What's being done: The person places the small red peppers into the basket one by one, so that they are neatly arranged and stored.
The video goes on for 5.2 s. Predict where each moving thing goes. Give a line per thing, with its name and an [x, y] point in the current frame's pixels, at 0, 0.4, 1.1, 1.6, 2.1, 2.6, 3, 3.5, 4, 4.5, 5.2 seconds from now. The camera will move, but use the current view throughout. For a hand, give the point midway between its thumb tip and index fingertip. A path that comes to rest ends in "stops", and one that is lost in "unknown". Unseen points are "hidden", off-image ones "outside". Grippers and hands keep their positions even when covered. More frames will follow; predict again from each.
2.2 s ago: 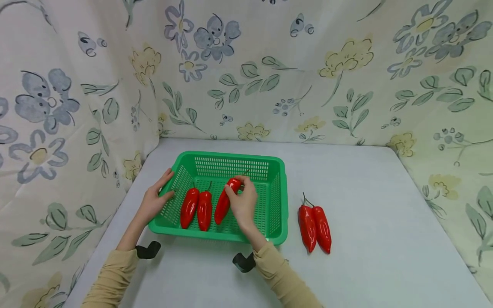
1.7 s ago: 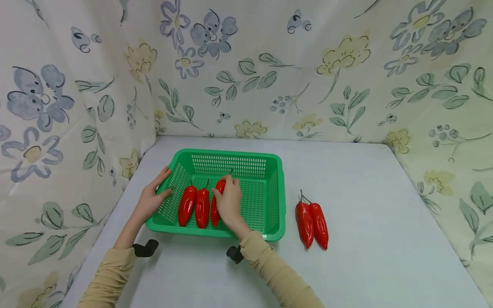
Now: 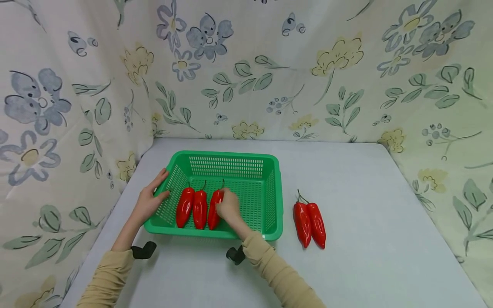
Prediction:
red pepper: [317, 225] [317, 225] [317, 225] [317, 225] [317, 225] [317, 225] [317, 225] [316, 223] [315, 224] [316, 224] [322, 211]
right hand: [219, 198] [218, 193] [226, 185] [248, 179] [288, 176] [317, 181] [314, 196] [310, 207] [310, 208] [313, 207] [327, 194]

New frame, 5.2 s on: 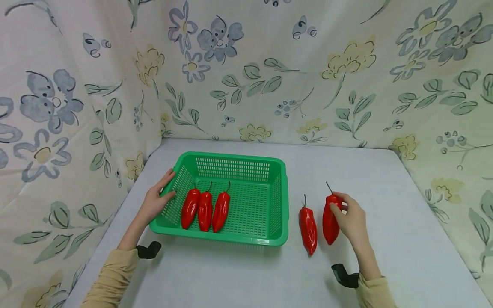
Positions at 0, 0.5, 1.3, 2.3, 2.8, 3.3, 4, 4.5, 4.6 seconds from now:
red pepper: [330, 220] [332, 210] [297, 201] [262, 198] [241, 203] [235, 208] [233, 212] stops
right hand: [335, 200] [341, 190] [306, 181] [269, 178] [245, 183] [235, 189] [232, 196] [236, 195] [237, 195]

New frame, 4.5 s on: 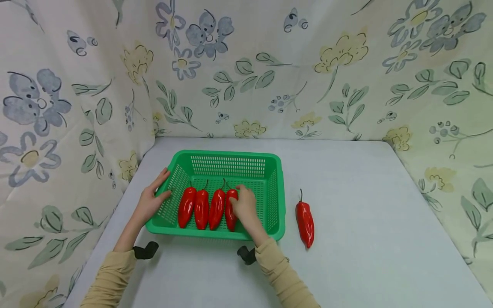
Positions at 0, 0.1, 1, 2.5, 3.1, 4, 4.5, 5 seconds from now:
red pepper: [305, 224] [305, 224] [305, 224] [305, 224] [305, 225] [314, 202] [280, 196] [252, 197]
right hand: [232, 193] [233, 193] [252, 183] [299, 205] [302, 205] [319, 178] [285, 172] [254, 174]

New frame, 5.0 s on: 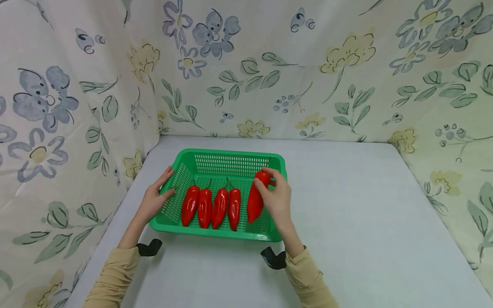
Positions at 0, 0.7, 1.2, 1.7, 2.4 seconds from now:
red pepper: [257, 197] [249, 205] [245, 210] stops
right hand: [258, 174] [247, 183] [244, 191] [247, 195] [249, 192]

